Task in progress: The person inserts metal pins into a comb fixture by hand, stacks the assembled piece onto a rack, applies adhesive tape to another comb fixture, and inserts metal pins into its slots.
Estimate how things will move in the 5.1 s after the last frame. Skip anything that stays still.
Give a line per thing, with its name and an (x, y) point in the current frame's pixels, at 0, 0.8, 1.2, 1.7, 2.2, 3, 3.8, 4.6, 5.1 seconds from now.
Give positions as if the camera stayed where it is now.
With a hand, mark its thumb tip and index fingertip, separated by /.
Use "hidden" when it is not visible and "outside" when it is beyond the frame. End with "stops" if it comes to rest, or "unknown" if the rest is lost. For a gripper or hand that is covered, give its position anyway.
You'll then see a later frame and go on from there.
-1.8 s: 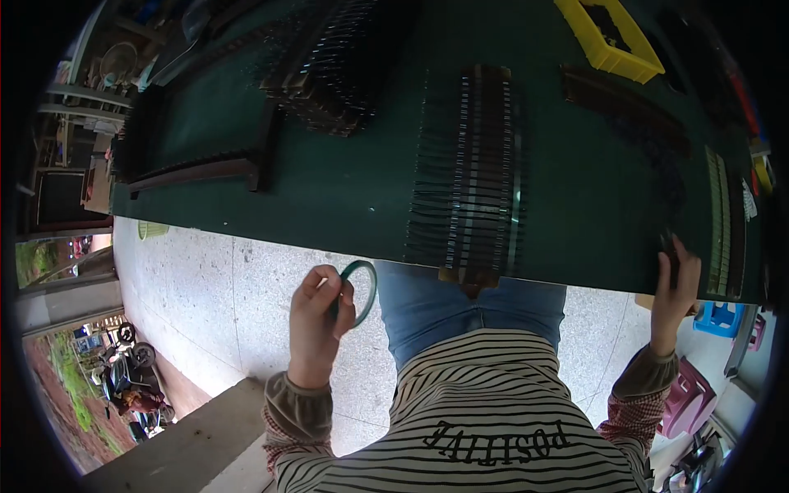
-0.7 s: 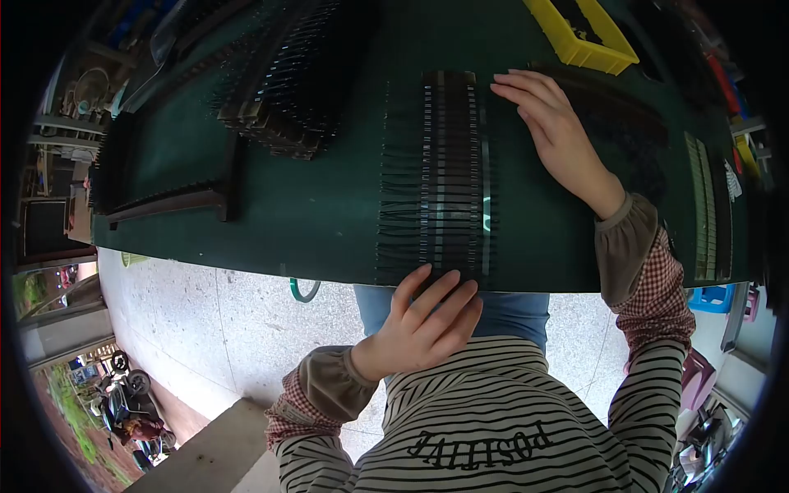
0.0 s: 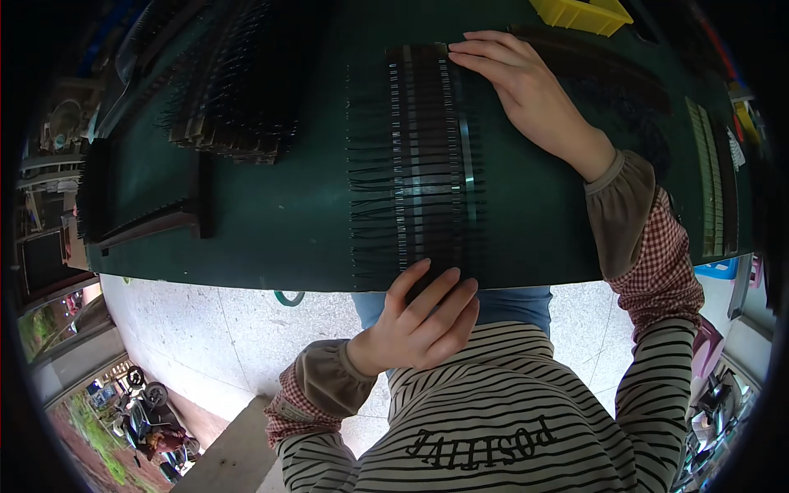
left hand: (469, 305)/(470, 308) (462, 306)/(467, 304) (461, 309)/(466, 301) (456, 309)/(465, 311) (455, 310)/(464, 311) (458, 304)/(467, 302) (458, 304)/(467, 301) (469, 317)/(467, 266) (470, 313)/(468, 234)
right hand: (491, 72)/(457, 56) (489, 73)/(454, 56) (489, 72)/(453, 55) (487, 72)/(454, 57) (496, 73)/(452, 56) (488, 84)/(455, 61) (489, 85)/(455, 60) (488, 73)/(454, 54) (524, 44)/(497, 13)

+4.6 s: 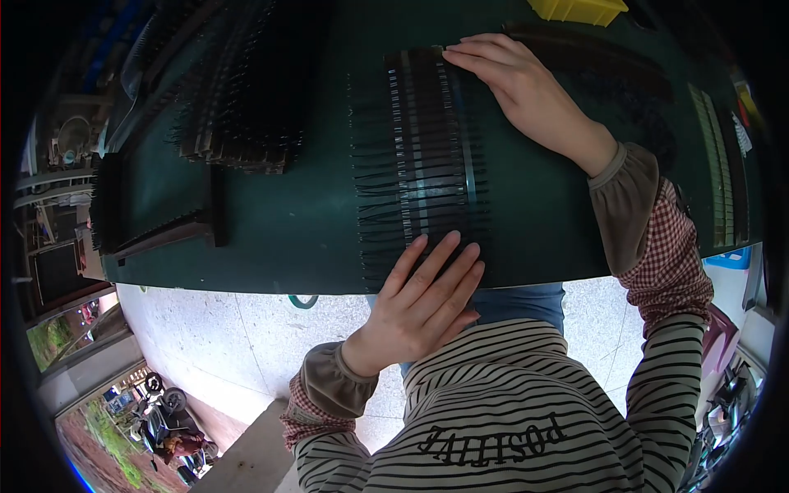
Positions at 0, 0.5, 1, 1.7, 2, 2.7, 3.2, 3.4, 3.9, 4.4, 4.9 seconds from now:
brown comb fixture with metal pins: (429, 170) (427, 158) (434, 176) (560, 195) (539, 237) (476, 200) (479, 213) (467, 217) (456, 225) (459, 227) (476, 213)
left hand: (477, 316)/(473, 265) (478, 312)/(472, 235) (416, 237)/(403, 187) (337, 151)/(346, 118) (356, 162)/(400, 144) (370, 194)/(383, 190) (384, 207)/(390, 216) (384, 208)/(391, 218) (386, 210)/(390, 220) (386, 207)/(389, 220) (387, 217)/(386, 216)
right hand: (486, 72)/(451, 56) (516, 41)/(486, 12) (500, 334)/(480, 320) (626, 299)/(608, 296) (643, 293)/(630, 287) (638, 139)/(640, 132) (533, 106)/(523, 96) (395, 145)/(383, 136) (357, 168)/(346, 156) (355, 187)/(347, 177) (619, 104)/(611, 81)

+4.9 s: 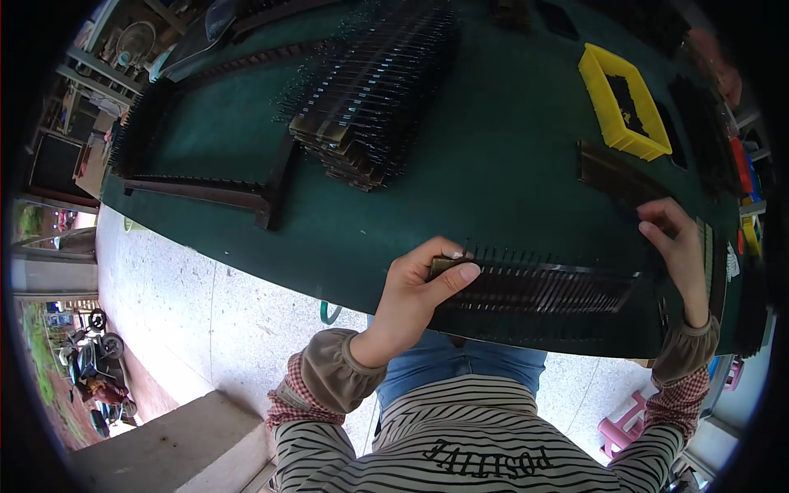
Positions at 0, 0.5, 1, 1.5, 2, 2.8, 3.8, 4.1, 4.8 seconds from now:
brown comb fixture with metal pins: (539, 286) (587, 350) (592, 358) (537, 285) (530, 282) (530, 283) (567, 325) (537, 293) (537, 292)
left hand: (472, 269)/(468, 267) (492, 380)/(497, 349) (493, 378)/(490, 343) (449, 232)/(447, 239) (443, 234)/(441, 241) (441, 237)/(439, 240) (400, 320)/(410, 273) (438, 252)/(441, 247) (452, 252)/(454, 253)
right hand: (641, 232)/(641, 213) (645, 253)/(650, 244) (657, 254)/(654, 242) (647, 251)/(648, 244) (632, 256)/(621, 252) (628, 271)/(619, 256) (638, 334)/(649, 322) (644, 262)/(653, 246) (647, 238)/(652, 233)

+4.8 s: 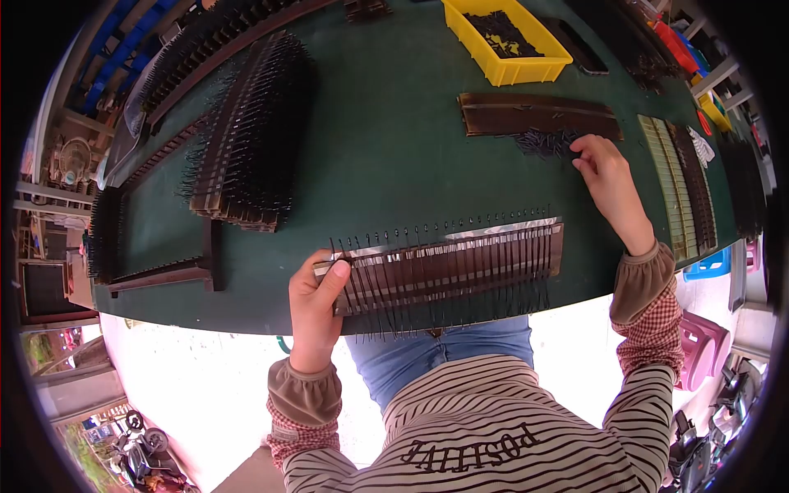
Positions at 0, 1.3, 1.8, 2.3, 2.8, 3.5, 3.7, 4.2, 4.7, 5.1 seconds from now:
brown comb fixture with metal pins: (446, 267) (446, 270) (446, 270) (444, 271) (447, 264) (471, 292) (470, 291) (464, 289) (453, 274) (451, 246)
left hand: (339, 261)/(348, 260) (336, 264)/(346, 256) (337, 263)/(347, 257) (338, 264)/(345, 254) (328, 265)/(341, 255) (352, 345)/(346, 318) (348, 343)/(350, 316) (340, 338)/(339, 309) (330, 313)/(330, 284) (349, 253)/(334, 228)
right hand: (576, 160)/(580, 152) (479, 202)/(469, 191) (481, 213)/(468, 193) (484, 232)/(485, 214) (579, 207)/(572, 180) (588, 255)/(580, 233) (587, 253)/(579, 232) (582, 252)/(576, 234) (579, 257)/(578, 235) (569, 243)/(564, 237)

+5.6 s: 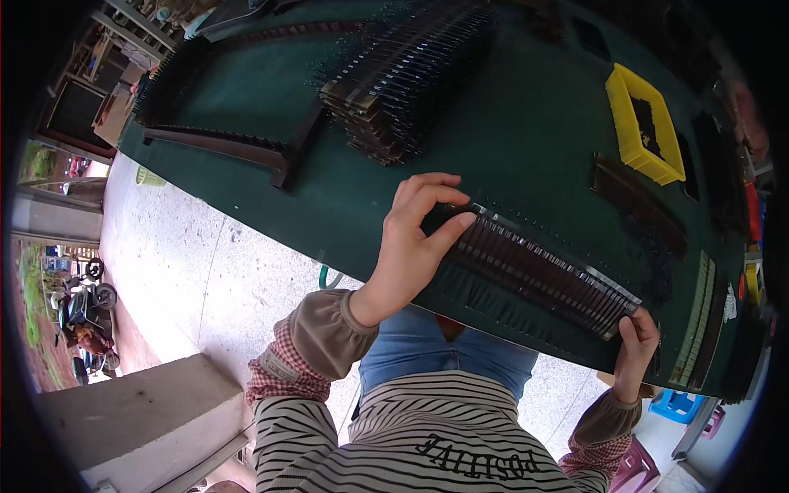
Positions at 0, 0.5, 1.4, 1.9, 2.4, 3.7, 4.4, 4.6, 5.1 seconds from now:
brown comb fixture with metal pins: (542, 271) (536, 267) (547, 271) (548, 272) (541, 275) (531, 269) (521, 267) (517, 256) (551, 261)
left hand: (462, 218)/(460, 200) (474, 210)/(473, 204) (462, 227)/(460, 215) (462, 227)/(457, 217) unknown
right hand: (622, 318)/(621, 306) (623, 319)/(623, 306) (629, 305)/(640, 296) (618, 291)/(623, 282) (619, 290)/(621, 282) (560, 336)/(578, 274) (633, 255)/(641, 257) (622, 264)/(630, 266) (596, 298)/(605, 295)

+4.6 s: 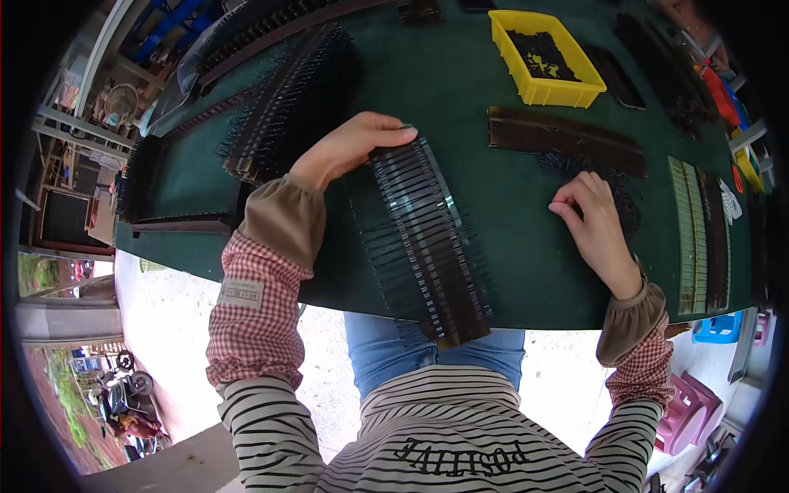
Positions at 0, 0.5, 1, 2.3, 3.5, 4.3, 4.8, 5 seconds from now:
brown comb fixture with metal pins: (432, 240) (445, 235) (443, 228) (441, 216) stops
left hand: (414, 131)/(412, 149) (450, 247)/(461, 195) (462, 340)/(484, 312) (445, 339)/(472, 300) (444, 333)/(471, 298) (441, 321)/(470, 294) stops
right hand: (554, 208)/(563, 206) (531, 254)/(538, 248) (507, 307)/(513, 299) (534, 247)/(543, 237) (513, 281)/(516, 267) (586, 218)/(596, 213) (540, 248)/(549, 241) (507, 278)/(515, 269)

